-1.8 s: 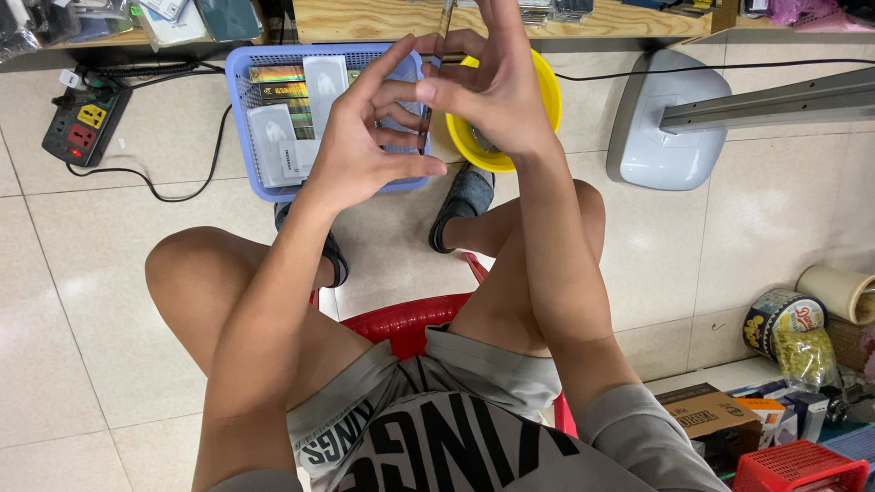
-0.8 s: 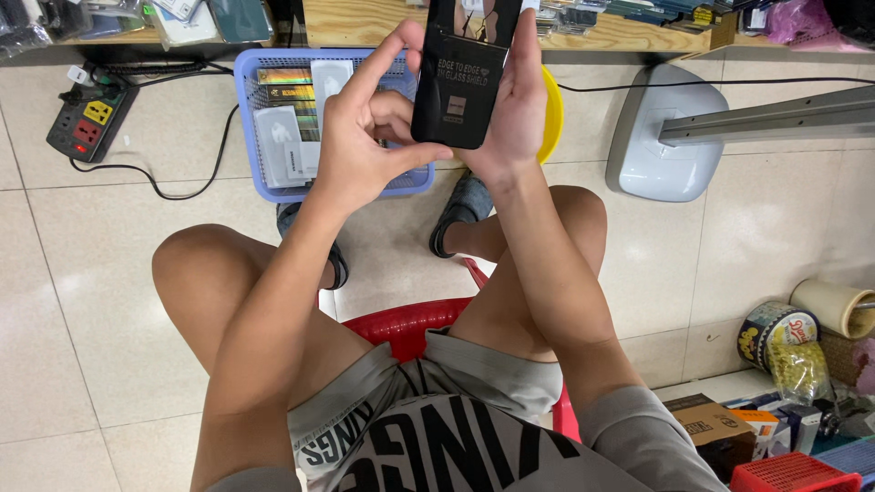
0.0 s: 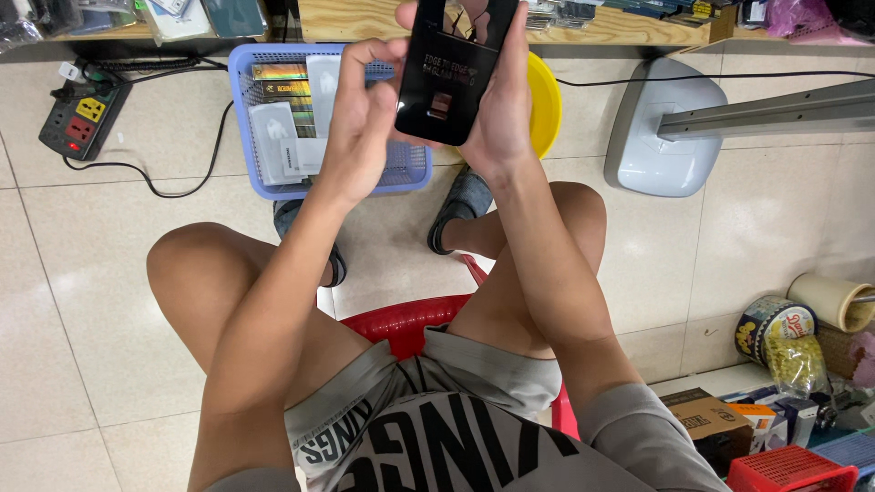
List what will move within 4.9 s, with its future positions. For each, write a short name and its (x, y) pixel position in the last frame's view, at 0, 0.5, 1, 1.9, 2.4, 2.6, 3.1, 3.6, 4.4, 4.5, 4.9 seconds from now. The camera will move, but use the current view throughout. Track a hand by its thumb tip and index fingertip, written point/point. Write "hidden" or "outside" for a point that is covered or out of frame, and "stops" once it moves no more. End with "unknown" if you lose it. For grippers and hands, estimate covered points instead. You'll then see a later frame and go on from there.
black glass screen protector: (451, 63) (436, 72) (405, 97) (407, 87) (420, 97) (424, 94) (436, 72) (438, 124) (406, 76) (409, 77) (403, 82)
left hand: (395, 93)/(401, 65) (351, 59)/(427, 63) (341, 64)/(449, 110) (360, 69)/(449, 88) (383, 73)/(459, 97) (385, 75)/(454, 89) (404, 99)/(423, 51) (389, 85)/(483, 152) (361, 52)/(452, 71) stops
right hand: (521, 11)/(404, 16) (497, 30)/(452, 8) (453, 71)/outside (412, 111)/(462, 16) (466, 29)/(474, 38) (504, 7)/(471, 32) (440, 63)/outside (495, 80)/(424, 42) (373, 157)/outside (373, 135)/outside (371, 142)/(411, 3)

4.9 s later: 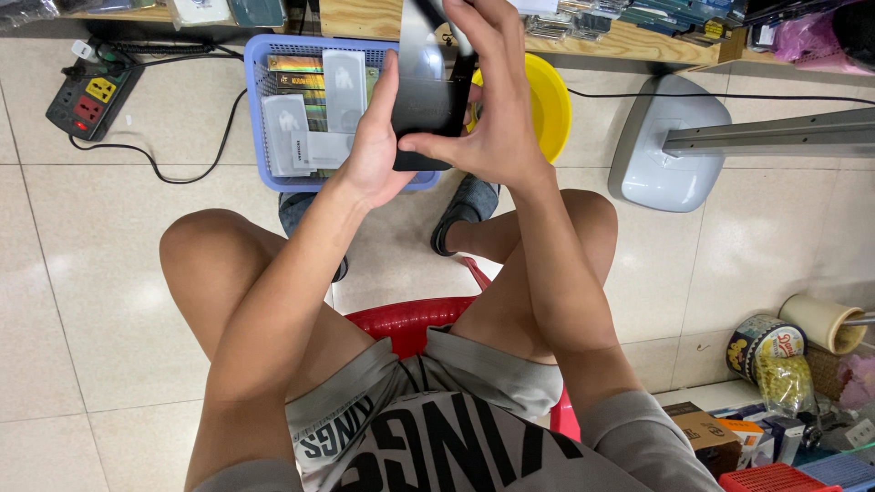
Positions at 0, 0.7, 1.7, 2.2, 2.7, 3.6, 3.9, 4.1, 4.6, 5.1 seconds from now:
black glass screen protector: (433, 82) (430, 81) (456, 104) (457, 108) (459, 108) (451, 61) (511, 64) (520, 77) (530, 76) (528, 70)
left hand: (393, 53)/(475, 72) (391, 53)/(456, 44) (422, 80)/(482, 123) (424, 77)/(480, 129) (426, 79)/(488, 125) (446, 83)/(445, 53) (388, 65)/(409, 34) (391, 95)/(380, 89) (331, 165)/(303, 176) (321, 170)/(278, 160)
right hand: (397, 139)/(449, 4) (386, 170)/(439, 10) (450, 54)/(481, 23) (451, 56)/(485, 25) (502, 41)/(520, 11) (451, 53)/(468, 5) (597, 20)/outside (623, 24)/(514, 7) (630, 23)/outside (623, 16)/outside

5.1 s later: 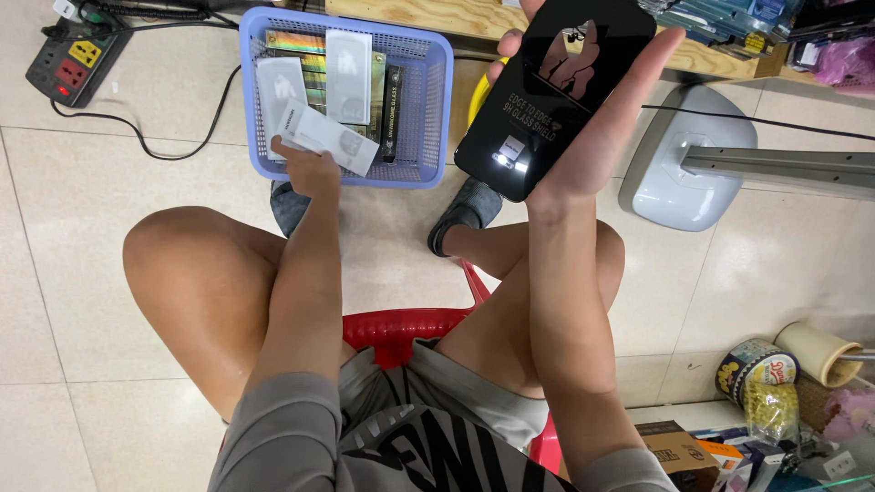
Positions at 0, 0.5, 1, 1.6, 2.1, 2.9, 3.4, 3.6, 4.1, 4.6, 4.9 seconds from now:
black glass screen protector: (554, 93) (569, 104) (523, 110) (558, 86) (605, 86) (573, 83) (570, 86) (564, 88) (551, 85) (478, 93) (442, 128)
white paper sleeve: (328, 138) (366, 103) (485, 261) (366, 297) (508, 284) (496, 281) (504, 280) (512, 278) (528, 273) (497, 296) (441, 341)
left hand: (322, 154)/(277, 140) (352, 96)/(354, 104) (417, 98)/(408, 84) (410, 70)/(422, 95) (473, 152)/(455, 171) (472, 163)/(450, 177) (472, 165)/(459, 173) (481, 169)/(452, 186) (484, 165)/(485, 176) (460, 131)/(440, 157) (444, 109)/(422, 141)
right hand: (675, 44)/(558, 2) (697, 53)/(593, 13) (622, 44)/outside (671, 49)/outside (744, 50)/outside (681, 37)/(522, 12) (675, 34)/(517, 14) (669, 31)/(506, 13) (665, 40)/(531, 26) (559, 36)/outside (533, 51)/(466, 47)

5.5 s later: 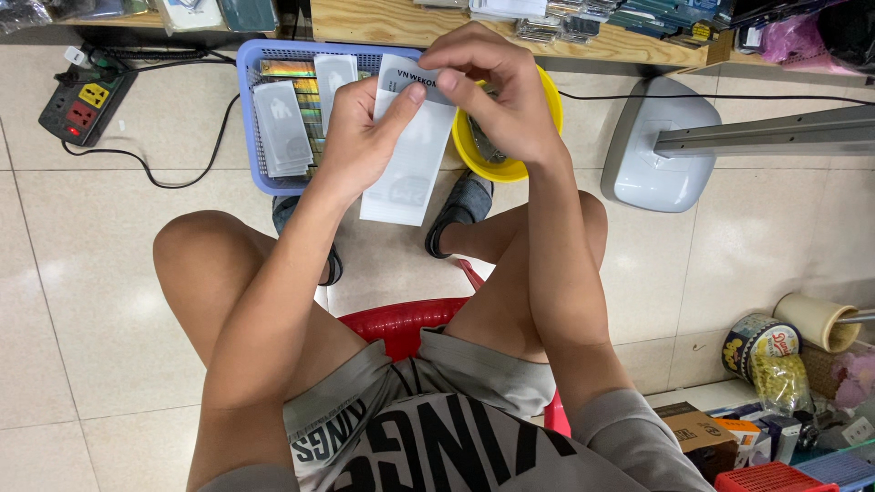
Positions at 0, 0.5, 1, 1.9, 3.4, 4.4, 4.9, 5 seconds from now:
white paper sleeve: (407, 142) (412, 132) (409, 148) (354, 68) (336, 88) (335, 95) stops
left hand: (419, 87)/(410, 114) (434, 112)/(414, 50) (430, 110)/(401, 32) (379, 73)/(379, 65) (504, 168)/(503, 156) (506, 168)/(506, 156) stops
right hand: (440, 74)/(422, 67) (449, 60)/(438, 60) (450, 67)/(418, 90) (384, 120)/(384, 122) (319, 114)/(352, 79) (282, 143)/(302, 114) (282, 162)/(304, 157) (284, 160)/(305, 169)

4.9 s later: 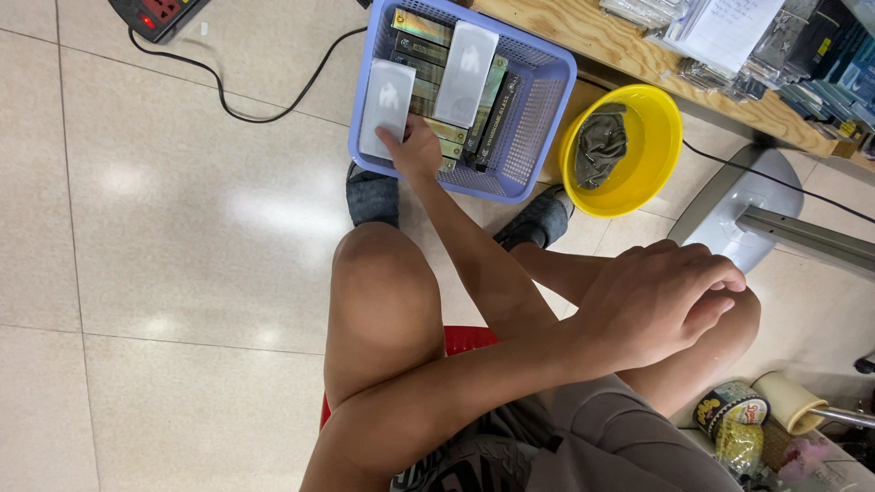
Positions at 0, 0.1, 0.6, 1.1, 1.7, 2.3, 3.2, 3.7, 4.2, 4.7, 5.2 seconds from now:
white paper sleeve: (387, 108) (388, 106) (390, 109) (618, 17) (643, 185) (657, 188) (678, 279) (677, 277) (652, 248) (679, 279) (627, 220)
black glass screen protector: hidden hidden hidden hidden hidden hidden (749, 211) (758, 201) (752, 201) (846, 242) outside
left hand: (723, 298)/(730, 288) (720, 297)/(726, 287) (713, 296)/(720, 284) (719, 165)/(717, 120) (638, 142)/(743, 110) (652, 141)/(743, 140) (693, 233)/(688, 260) (689, 261)/(681, 252) (666, 243)/(644, 243) (683, 274)/(675, 263) (634, 203)/(620, 200)
right hand: (380, 129)/(402, 129) (383, 127)/(400, 143) (398, 137)/(414, 153) (601, 108)/(580, 102) (593, 281)/(584, 278) (594, 254)/(647, 266) (762, 233)/(751, 225) (769, 220)/(758, 229) (784, 202)/(761, 216) outside outside

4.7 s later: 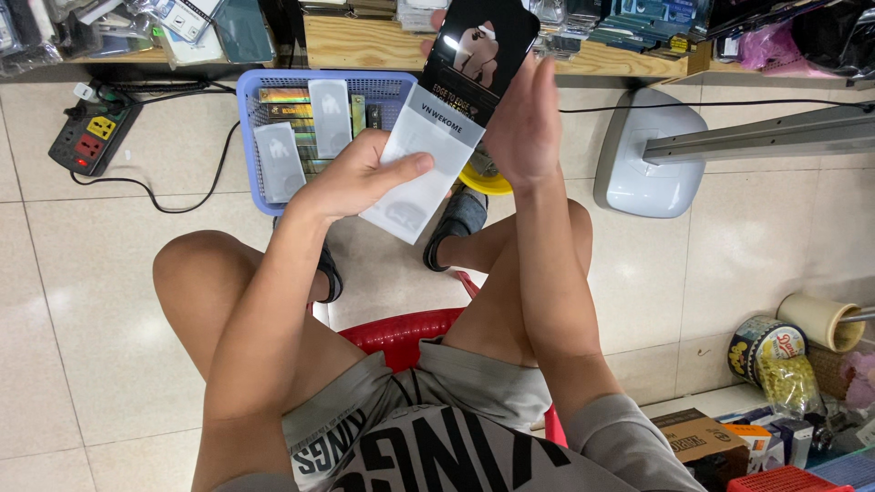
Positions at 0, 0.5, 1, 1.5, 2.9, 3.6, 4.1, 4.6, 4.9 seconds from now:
white paper sleeve: (421, 164) (412, 150) (322, 186) (338, 177) (323, 165) stops
black glass screen protector: (469, 77) (551, 49) (521, 61) (504, 59) (400, 108) (442, 135) (427, 127) (421, 123) (405, 110)
left hand: (428, 161)/(444, 163) (415, 137)/(423, 144) (312, 186)/(306, 195) (305, 154)/(292, 166) (354, 87)/(421, 73) (414, 109)/(471, 160) (390, 99)/(455, 99) (378, 97)/(448, 94) (360, 88)/(435, 81)
right hand: (544, 58)/(478, 18) (624, 37)/(566, 9) (588, 35)/(526, 21) (571, 33)/(516, 7) (448, 72)/(440, 32) (446, 67)/(445, 78) (449, 72)/(452, 57) (493, 41)/(465, 49) (476, 58)/(441, 40)

